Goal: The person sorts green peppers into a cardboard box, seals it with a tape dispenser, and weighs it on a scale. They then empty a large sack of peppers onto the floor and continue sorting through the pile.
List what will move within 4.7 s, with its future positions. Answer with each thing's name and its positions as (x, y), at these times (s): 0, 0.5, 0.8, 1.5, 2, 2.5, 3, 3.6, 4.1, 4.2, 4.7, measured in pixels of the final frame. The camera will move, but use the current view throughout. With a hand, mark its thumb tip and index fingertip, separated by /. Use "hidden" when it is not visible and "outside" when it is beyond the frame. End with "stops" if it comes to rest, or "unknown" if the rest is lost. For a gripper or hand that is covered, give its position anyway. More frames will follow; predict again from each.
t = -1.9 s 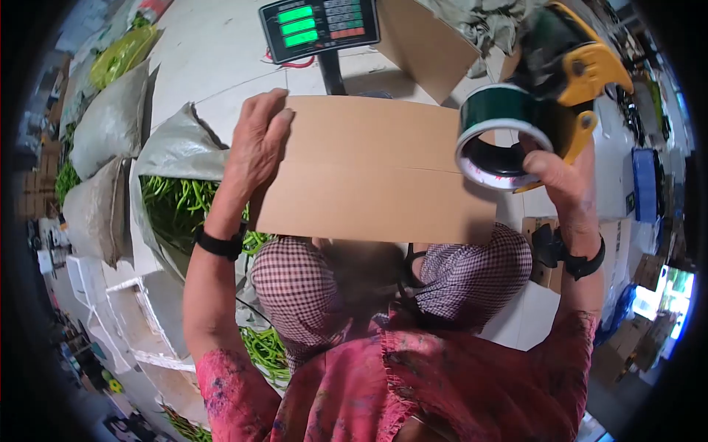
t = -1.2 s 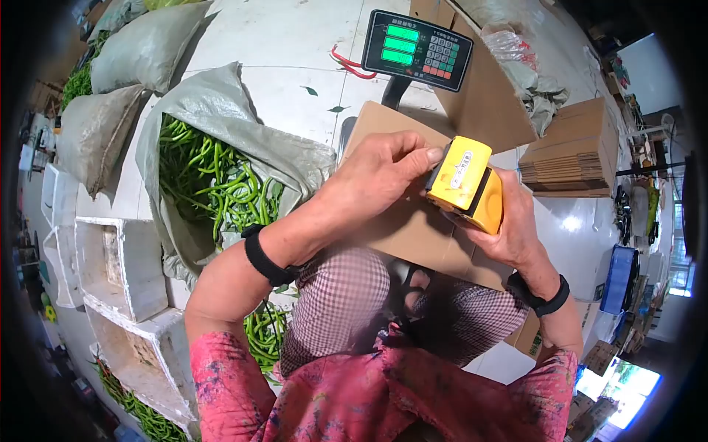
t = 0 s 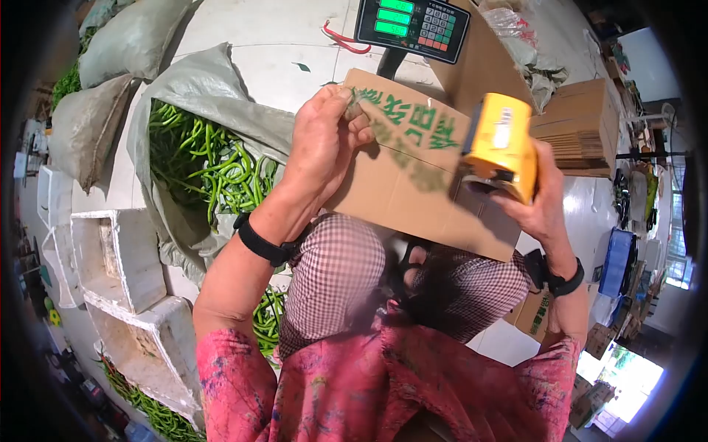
brown cardboard box: (415, 171) (415, 171) (415, 171) (382, 166) (381, 162) (448, 166) (525, 179) (542, 183) (538, 193) stops
yellow tape dispenser: (500, 149) (443, 144) (410, 140) (398, 138) (409, 139) (469, 165) (546, 212) (506, 223) (497, 229) (500, 227) (494, 219)
left hand: (348, 90)/(355, 99) (256, 87)/(262, 98) (263, 108)/(264, 121) (324, 142)/(318, 135) (322, 107)/(319, 104) (381, 106)/(361, 64) (378, 99)/(366, 59) (381, 92)/(367, 58) (380, 93)/(369, 59) unknown
right hand: (487, 194)/(516, 138) (450, 181)/(468, 134) (431, 179)/(442, 124) (423, 177)/(432, 130) (431, 174)/(437, 126) (485, 199)/(493, 150) (544, 236)/(555, 205) (500, 240)/(519, 214) (505, 252)/(518, 232) (506, 245)/(514, 225) (496, 231)/(500, 208)

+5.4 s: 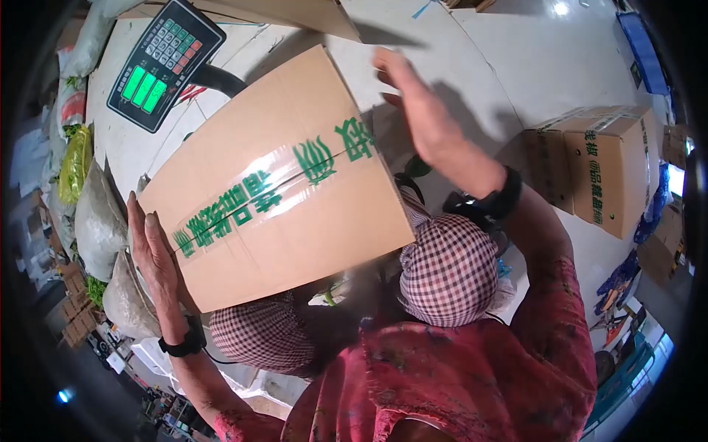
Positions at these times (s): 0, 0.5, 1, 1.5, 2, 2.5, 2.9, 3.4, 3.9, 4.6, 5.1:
brown cardboard box: (277, 188) (253, 216) (249, 229) (179, 317) (223, 214) (243, 206) (244, 192) (224, 196) stops
large bunch of green peppers: (307, 364) (307, 364) (307, 364) (307, 364) (307, 364) (307, 364) (307, 364) (307, 364) (307, 364) (308, 366) (329, 341)
left hand: (148, 215)/(131, 195) (141, 230)/(138, 221) (141, 288)/(156, 264) (172, 352)/(137, 315) (202, 242)/(182, 233) (220, 238)/(190, 247) (235, 213)/(219, 198) (208, 422)/(192, 409) (327, 326)/(313, 319) (338, 357)/(321, 366) (351, 365)/(360, 366)
right hand: (384, 65)/(374, 53) (336, 123)/(329, 99) outside/(352, 0) (285, 338)/(268, 341) (239, 167)/(254, 150) (283, 138)/(275, 90) (276, 155)/(272, 147) (203, 315)/(187, 277) (368, 265)/(369, 255) (328, 234)/(327, 226) (286, 264)/(287, 256)

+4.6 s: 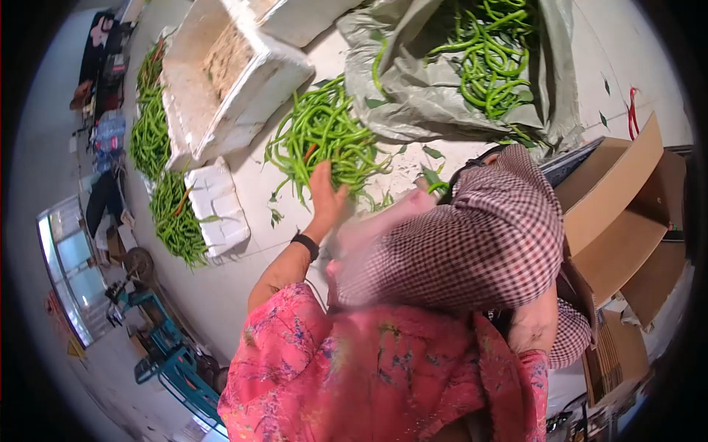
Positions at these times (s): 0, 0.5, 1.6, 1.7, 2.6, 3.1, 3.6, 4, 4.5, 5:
large bunch of green peppers: (325, 138) (320, 147) (313, 142) (288, 147) (305, 131) (214, 123) (222, 80) stops
handful of green peppers: hidden hidden hidden hidden hidden hidden (296, 111) (317, 126) (258, 114) hidden
left hand: (344, 186)/(328, 161) (297, 175)/(288, 181) (289, 171)/(293, 174) (290, 170)/(295, 174) (306, 148)/(318, 139) (147, 144)/(162, 128) (293, 126)/(276, 112) (319, 132)/(300, 106) (253, 134)/(251, 120) (306, 162)/(283, 155)
right hand: (511, 212)/(513, 208) (515, 179)/(516, 174) (216, 96)/(246, 78) (246, 112)/(277, 93) (304, 134)/(318, 130) (144, 125)/(170, 118) (350, 88)/(359, 80) (359, 70)/(371, 64) (366, 79)/(373, 78) (398, 111)/(404, 111)

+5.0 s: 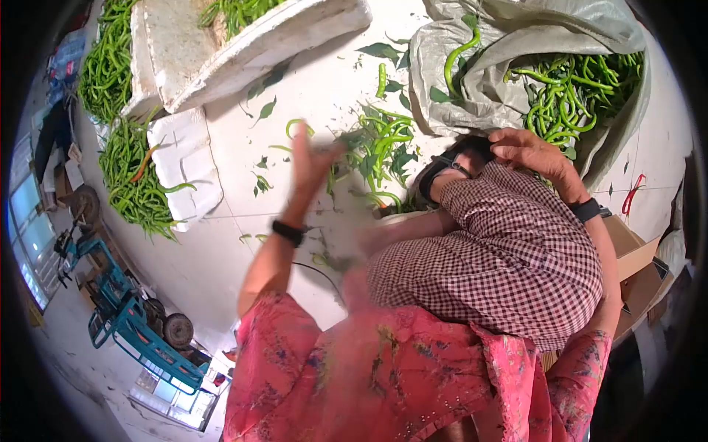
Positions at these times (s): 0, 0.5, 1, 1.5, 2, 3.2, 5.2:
gray-green woven sack: (531, 77) (531, 77) (531, 77) (559, 70) (576, 68) (556, 87) (607, 83)
handful of green peppers: (383, 141) (393, 127) (361, 100) hidden hidden hidden hidden
left hand: (336, 144)/(300, 123) (397, 146)/(386, 109) (354, 117)/(342, 88) outside (619, 46)/(618, 41) (482, 127)/(484, 108) (664, 157)/(678, 128)
right hand: (499, 151)/(492, 142) (481, 166)/(477, 156) (482, 170)/(480, 165) (541, 129)/(536, 123) (634, 117)/(645, 123) (653, 182)/(660, 168) unknown

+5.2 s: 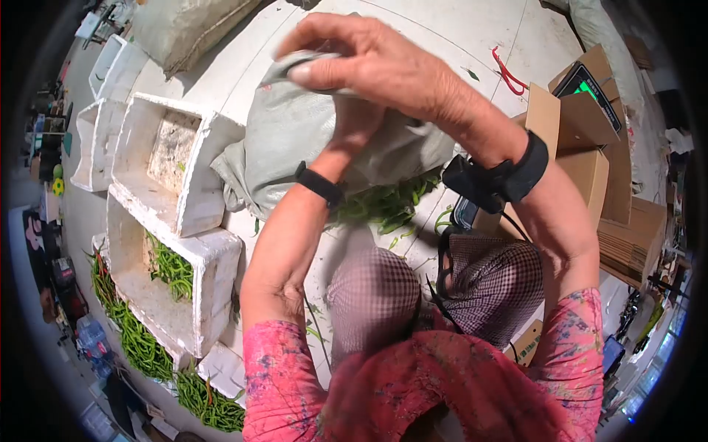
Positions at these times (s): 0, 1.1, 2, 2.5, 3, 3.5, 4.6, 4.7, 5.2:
gray-green woven sack: (321, 133) (279, 74) (274, 49) (230, 48) (134, 62) (84, 37) (232, 93) (216, 65) (275, 74)
left hand: (399, 84)/(370, 44) (280, 71)/(266, 58) (179, 51)/(174, 41) unknown
right hand: (299, 80)/(285, 40) (395, 82)/(405, 63) outside unknown

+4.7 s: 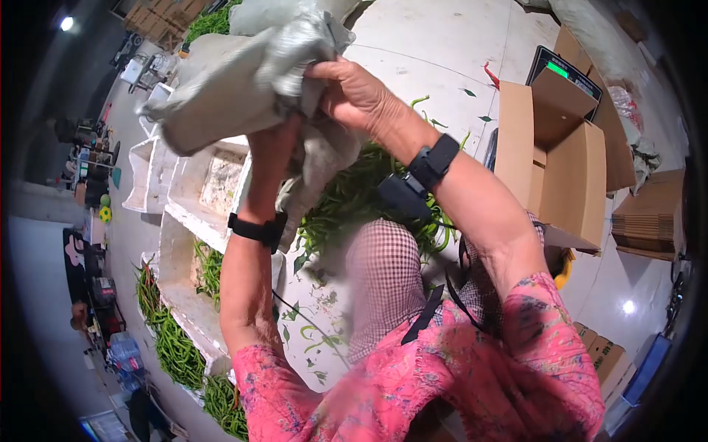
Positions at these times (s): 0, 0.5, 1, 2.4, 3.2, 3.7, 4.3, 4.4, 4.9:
gray-green woven sack: (260, 94) (287, 96) (500, 28) hidden hidden hidden hidden hidden hidden
left hand: (298, 115)/(277, 87) (286, 150)/(300, 138) (447, 121)/(444, 102) (376, 270)/(376, 269) (371, 229)/(371, 223) (392, 190)/(388, 186) (369, 175)/(363, 166) (363, 161)/(358, 152) (335, 187)/(334, 187)
right hand: (309, 54)/(290, 51) (373, 133)/(335, 110) (552, 55)/(535, 37) (405, 299)/(403, 298) (412, 272)/(410, 271) (427, 210)/(427, 205) (424, 193)/(425, 192) (409, 186)/(411, 184) (393, 172)/(397, 170)

